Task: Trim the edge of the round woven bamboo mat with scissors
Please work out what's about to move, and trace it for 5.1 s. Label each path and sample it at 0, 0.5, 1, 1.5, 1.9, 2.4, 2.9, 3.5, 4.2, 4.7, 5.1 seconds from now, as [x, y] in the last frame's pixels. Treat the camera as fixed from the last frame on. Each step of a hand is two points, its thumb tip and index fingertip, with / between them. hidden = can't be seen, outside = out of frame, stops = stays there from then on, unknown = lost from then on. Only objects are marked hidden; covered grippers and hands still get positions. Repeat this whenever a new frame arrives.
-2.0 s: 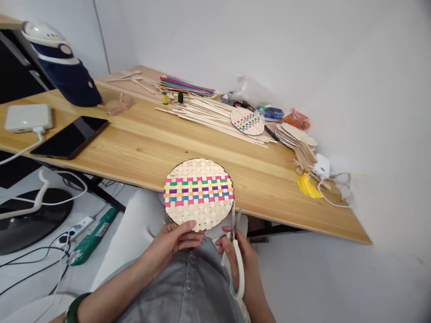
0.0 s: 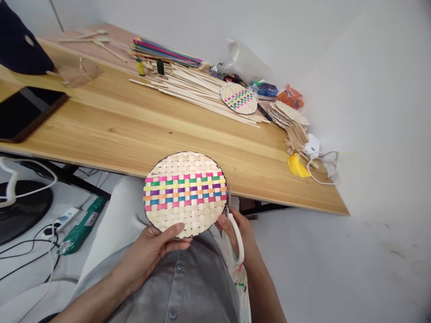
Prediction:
round woven bamboo mat with colored stripes: [185, 194] [184, 195] [182, 194] [183, 195] [185, 201] [183, 202] [184, 203] [183, 207] [183, 208] [180, 210] [182, 214]
white-handled scissors: [229, 213] [228, 213] [228, 213] [231, 214] [231, 212] [230, 213] [230, 214] [231, 213] [232, 214] [238, 213] [232, 211]
left hand: [187, 221]/[188, 219] [188, 222]/[188, 217] [187, 224]/[187, 219] [186, 224]/[187, 223] [186, 231]/[186, 229] [183, 232]/[185, 231] [183, 233]/[185, 233] [181, 238]/[182, 240] [180, 238]/[181, 242] [178, 240]/[179, 243] [176, 246]/[176, 255]
right hand: [218, 214]/[214, 215] [217, 213]/[223, 229] [217, 210]/[222, 229] [220, 215]/[222, 224] [219, 214]/[221, 223] [218, 213]/[227, 231] [218, 214]/[224, 228] [218, 213]/[225, 226] [218, 214]/[228, 231] [224, 217]/[227, 220] [218, 217]/[228, 226]

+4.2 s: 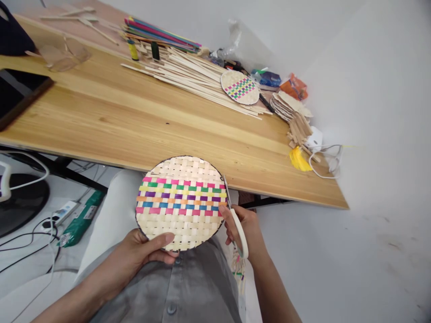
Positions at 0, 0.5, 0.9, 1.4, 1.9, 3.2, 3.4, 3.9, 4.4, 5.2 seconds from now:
round woven bamboo mat with colored stripes: [181, 202] [179, 204] [180, 209] [179, 210] [179, 210] [180, 213] [180, 212] [185, 206] [188, 203] [181, 197]
white-handled scissors: [232, 208] [238, 208] [232, 206] [233, 208] [233, 209] [232, 207] [243, 202] [245, 208] [262, 208] [253, 206]
left hand: [178, 232]/[180, 236] [177, 235]/[178, 238] [175, 241]/[174, 249] [171, 241]/[171, 249] [170, 241]/[171, 249] [170, 242]/[169, 251] [171, 241]/[173, 244] [171, 229]/[181, 232] [169, 222]/[180, 224] [164, 218]/[170, 218]
right hand: [217, 208]/[228, 225] [224, 211]/[227, 214] [218, 211]/[228, 220] [218, 209]/[230, 224] [219, 209]/[235, 226] [218, 209]/[234, 222] [230, 204]/[232, 206] [238, 206]/[232, 206] [243, 206]/[248, 198] [243, 206]/[245, 203]

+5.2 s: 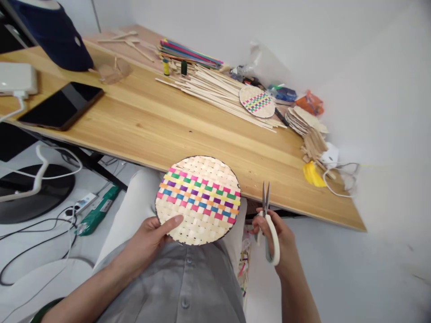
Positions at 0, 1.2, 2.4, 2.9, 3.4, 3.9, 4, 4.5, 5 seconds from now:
round woven bamboo mat with colored stripes: [198, 199] [177, 131] [177, 131] [177, 131] [177, 131] [178, 132] [179, 133] [187, 163] [187, 163]
white-handled scissors: [266, 215] [311, 228] [413, 273] [364, 250] [308, 235] [266, 216] [259, 212] [234, 212] [235, 212]
left hand: [184, 216]/[187, 218] [231, 191]/[215, 157] unknown
right hand: [256, 214]/[257, 211] [302, 223]/[295, 220] [392, 266]/[388, 254] [354, 247]/[350, 237] [297, 229]/[296, 225] [257, 216]/[258, 209] [248, 214]/[250, 205] [225, 214]/[228, 206] [224, 214]/[227, 206]

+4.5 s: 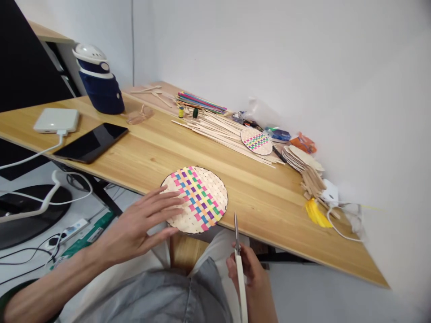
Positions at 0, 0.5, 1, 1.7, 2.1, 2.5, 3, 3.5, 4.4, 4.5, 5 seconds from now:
round woven bamboo mat with colored stripes: [193, 198] [193, 198] [188, 208] [191, 211] [191, 214] [190, 216] stops
white-handled scissors: [238, 255] [239, 255] [233, 258] [226, 258] stops
left hand: [171, 228]/[184, 218] [192, 214]/[195, 221] [182, 230]/[185, 235] [207, 243]/[204, 244] [208, 247]/[205, 244] [208, 250]/[205, 250] [208, 250]/[204, 252] [208, 251]/[203, 253] [209, 253]/[205, 256] stops
right hand: [228, 258]/[231, 246] [227, 258]/[230, 247] [223, 259]/[224, 250] [217, 257]/[215, 251] [216, 255]/[211, 246] [216, 254]/[210, 251] [214, 256]/[211, 248] [215, 255]/[211, 249] [216, 254]/[209, 261] [216, 254]/[209, 264] [215, 253]/[212, 272]

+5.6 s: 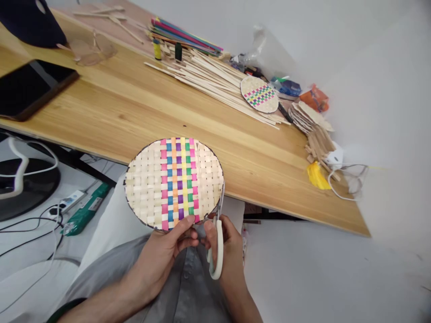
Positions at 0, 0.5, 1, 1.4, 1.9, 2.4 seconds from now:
round woven bamboo mat with colored stripes: [174, 184] [175, 187] [176, 189] [176, 190] [175, 190] [168, 192]
white-handled scissors: [219, 221] [221, 218] [221, 218] [221, 218] [223, 217] [228, 220]
left hand: [198, 216]/[195, 220] [197, 219]/[195, 223] [197, 222]/[194, 226] [198, 223]/[195, 226] [195, 222]/[193, 227] [182, 227]/[179, 233]
right hand: [204, 220]/[204, 226] [210, 215]/[207, 225] [211, 217]/[206, 224] [211, 214]/[208, 231] [211, 216]/[208, 224] [219, 221]/[216, 217]

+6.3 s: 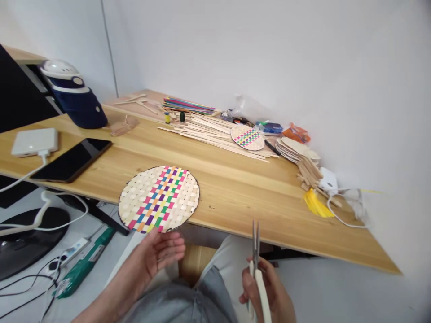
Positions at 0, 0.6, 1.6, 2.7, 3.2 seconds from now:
round woven bamboo mat with colored stripes: [159, 198] [170, 231] [173, 241] stops
white-handled scissors: [256, 268] [228, 268] [225, 257] [225, 262] [231, 262]
left hand: [164, 224]/[177, 235] [178, 267]/[176, 274] [176, 277]/[175, 277] [171, 284]/[169, 290] [169, 282]/[166, 288]
right hand: [244, 268]/[247, 260] [216, 271]/[219, 260] [215, 257]/[213, 257] [212, 259]/[217, 281] [219, 266]/[218, 263]

